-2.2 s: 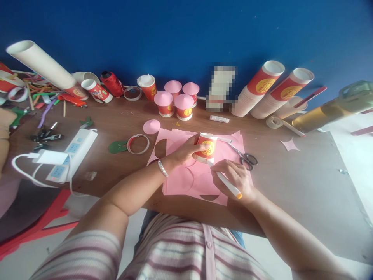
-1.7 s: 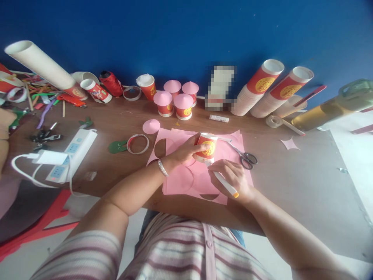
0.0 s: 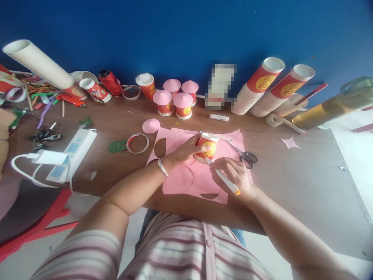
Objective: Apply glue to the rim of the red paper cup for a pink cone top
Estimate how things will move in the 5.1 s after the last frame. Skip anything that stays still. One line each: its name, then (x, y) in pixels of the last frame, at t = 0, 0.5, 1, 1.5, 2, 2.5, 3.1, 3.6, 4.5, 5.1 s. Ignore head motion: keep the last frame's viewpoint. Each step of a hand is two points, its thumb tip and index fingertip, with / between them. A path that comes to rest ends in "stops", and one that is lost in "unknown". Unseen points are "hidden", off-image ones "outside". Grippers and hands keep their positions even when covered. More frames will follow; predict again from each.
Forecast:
left hand: (214, 147)/(212, 144) (212, 146)/(211, 143) (210, 145)/(211, 142) (211, 146)/(212, 144) (209, 145)/(211, 142) (209, 145)/(211, 142) (209, 144)/(210, 141) (210, 143)/(210, 142) (209, 144)/(210, 142) (206, 138)/(213, 131)
right hand: (215, 167)/(211, 169) (217, 166)/(214, 169) (218, 167)/(214, 170) (219, 165)/(214, 166) (219, 165)/(216, 169) (218, 167)/(214, 171) (220, 165)/(217, 169) (218, 167)/(214, 171) (217, 169)/(213, 173) (214, 174)/(211, 178)

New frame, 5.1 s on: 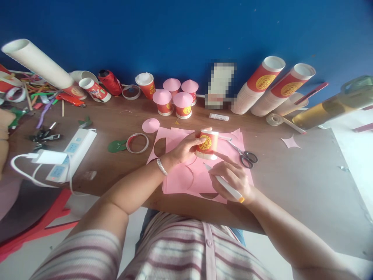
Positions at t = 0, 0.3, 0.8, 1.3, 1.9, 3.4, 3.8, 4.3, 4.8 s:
left hand: (206, 138)/(213, 131) (211, 146)/(213, 139) (212, 144)/(213, 141) (212, 144)/(214, 142) (213, 144)/(213, 142) (211, 142)/(211, 140) stops
right hand: (214, 174)/(211, 177) (212, 176)/(208, 180) (217, 168)/(214, 171) (217, 168)/(213, 171) stops

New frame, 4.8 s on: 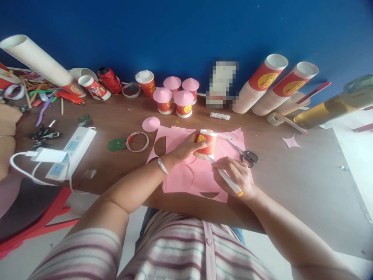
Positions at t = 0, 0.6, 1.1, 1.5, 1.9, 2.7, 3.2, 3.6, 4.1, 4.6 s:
red paper cup with gold emblem: (206, 145) (204, 142) (202, 137) (204, 140) (206, 139) (205, 143) stops
white craft knife with orange end: (229, 181) (229, 182) (230, 164) (228, 165) (230, 163) (228, 180) stops
left hand: (213, 142)/(211, 138) (208, 136)/(208, 137) (200, 129)/(210, 130) (203, 132)/(214, 134) (203, 132)/(210, 137) (209, 137)/(209, 138) (210, 138)/(209, 139) stops
right hand: (216, 166)/(213, 168) (217, 167)/(212, 167) (220, 158)/(217, 156) (219, 157)/(216, 156) (222, 156)/(217, 154) (217, 165)/(215, 165) (216, 166)/(215, 167) stops

